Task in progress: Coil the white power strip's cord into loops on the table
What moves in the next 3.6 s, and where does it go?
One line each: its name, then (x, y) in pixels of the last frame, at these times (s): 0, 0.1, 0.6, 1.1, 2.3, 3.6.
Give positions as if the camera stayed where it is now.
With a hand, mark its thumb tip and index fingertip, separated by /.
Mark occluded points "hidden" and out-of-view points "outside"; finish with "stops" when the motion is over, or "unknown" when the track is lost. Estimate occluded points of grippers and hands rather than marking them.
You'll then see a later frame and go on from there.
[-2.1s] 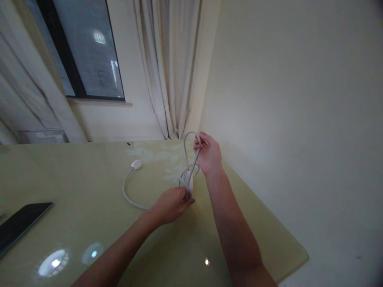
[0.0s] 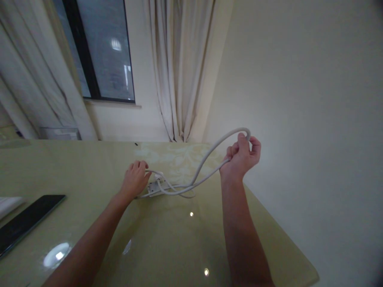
white power strip with cord: (156, 188) (156, 189) (164, 187) stops
left hand: (149, 172)/(148, 171) (153, 173)/(154, 174) (162, 184)/(168, 176) (158, 184)/(164, 174) (158, 233)/(166, 220) (162, 230)/(170, 220)
right hand: (242, 131)/(248, 141) (240, 131)/(246, 141) (231, 132)/(238, 140) (229, 133)/(237, 140) (200, 142)/(200, 142) (195, 143)/(195, 143)

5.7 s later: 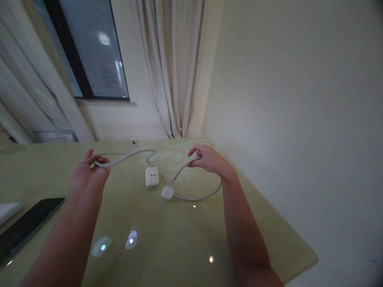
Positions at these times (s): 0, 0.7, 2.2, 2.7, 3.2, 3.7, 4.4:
white power strip with cord: (152, 176) (159, 183) (132, 150) (140, 149) (111, 144) (117, 155) (150, 159)
right hand: (188, 164)/(189, 156) (198, 135)/(196, 124) (204, 128)/(207, 115) (181, 143)/(176, 130) (190, 138)/(192, 147) (204, 134)/(200, 133) (184, 151)/(173, 143)

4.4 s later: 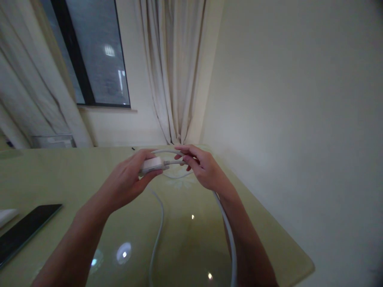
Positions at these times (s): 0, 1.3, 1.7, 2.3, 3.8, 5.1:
white power strip with cord: (151, 165) (105, 169) (109, 172) (135, 180) (170, 209) (153, 215)
left hand: (160, 170)/(156, 158) (75, 149)/(78, 150) (95, 156)/(90, 158) (124, 159)/(126, 157) (155, 198)/(153, 196) (142, 193)/(141, 195)
right hand: (183, 157)/(174, 150) (191, 161)/(187, 157) (188, 164)/(186, 162) (182, 164)/(182, 165) (171, 191)/(167, 194) (194, 176)/(189, 184)

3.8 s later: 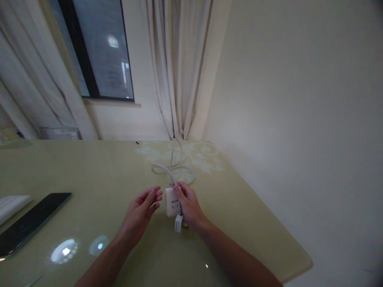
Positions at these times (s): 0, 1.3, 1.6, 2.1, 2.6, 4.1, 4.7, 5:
white power strip with cord: (173, 202) (157, 207) (134, 207) (114, 190) (113, 175) (138, 199) (145, 204) (126, 193)
left hand: (159, 191)/(157, 189) (146, 186)/(145, 188) (121, 183)/(124, 181) (108, 155)/(112, 159) (130, 138)/(130, 141) (187, 160)/(186, 166) (165, 141)/(164, 133) (169, 142)/(169, 142)
right hand: (174, 185)/(171, 188) (198, 172)/(192, 178) (229, 166)/(223, 173) (244, 126)/(239, 132) (250, 65)/(246, 74) (190, 144)/(186, 154) (173, 171)/(169, 172) (174, 148)/(176, 149)

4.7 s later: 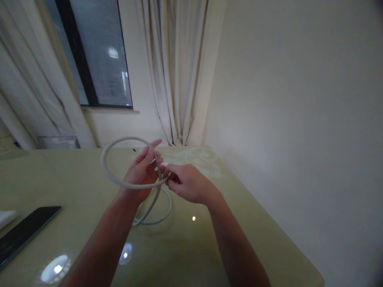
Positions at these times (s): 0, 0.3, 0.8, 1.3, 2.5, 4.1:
white power strip with cord: (136, 218) (114, 208) (144, 211) (142, 209) (138, 190) (159, 178)
left hand: (158, 149)/(158, 141) (162, 150)/(163, 150) (159, 151)/(155, 151) (163, 153)/(159, 149) (131, 148)/(132, 148) (148, 187)/(147, 186)
right hand: (167, 181)/(163, 182) (168, 157)/(171, 156) (172, 159)/(165, 155) (169, 154)/(163, 155) (239, 134)/(231, 136) unknown

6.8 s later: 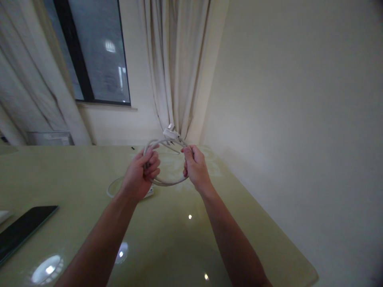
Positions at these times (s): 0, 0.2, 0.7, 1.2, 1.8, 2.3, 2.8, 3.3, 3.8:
white power strip with cord: (148, 192) (145, 193) (143, 196) (144, 196) (134, 200) (119, 201) (112, 200) (131, 187) (116, 192)
left hand: (156, 147)/(159, 148) (153, 145)/(158, 157) (163, 157)/(169, 171) (161, 155)/(171, 167) (182, 174)/(185, 175) (185, 172)/(184, 176) (167, 167)/(164, 167) (186, 171)/(181, 171) (169, 156)/(168, 158)

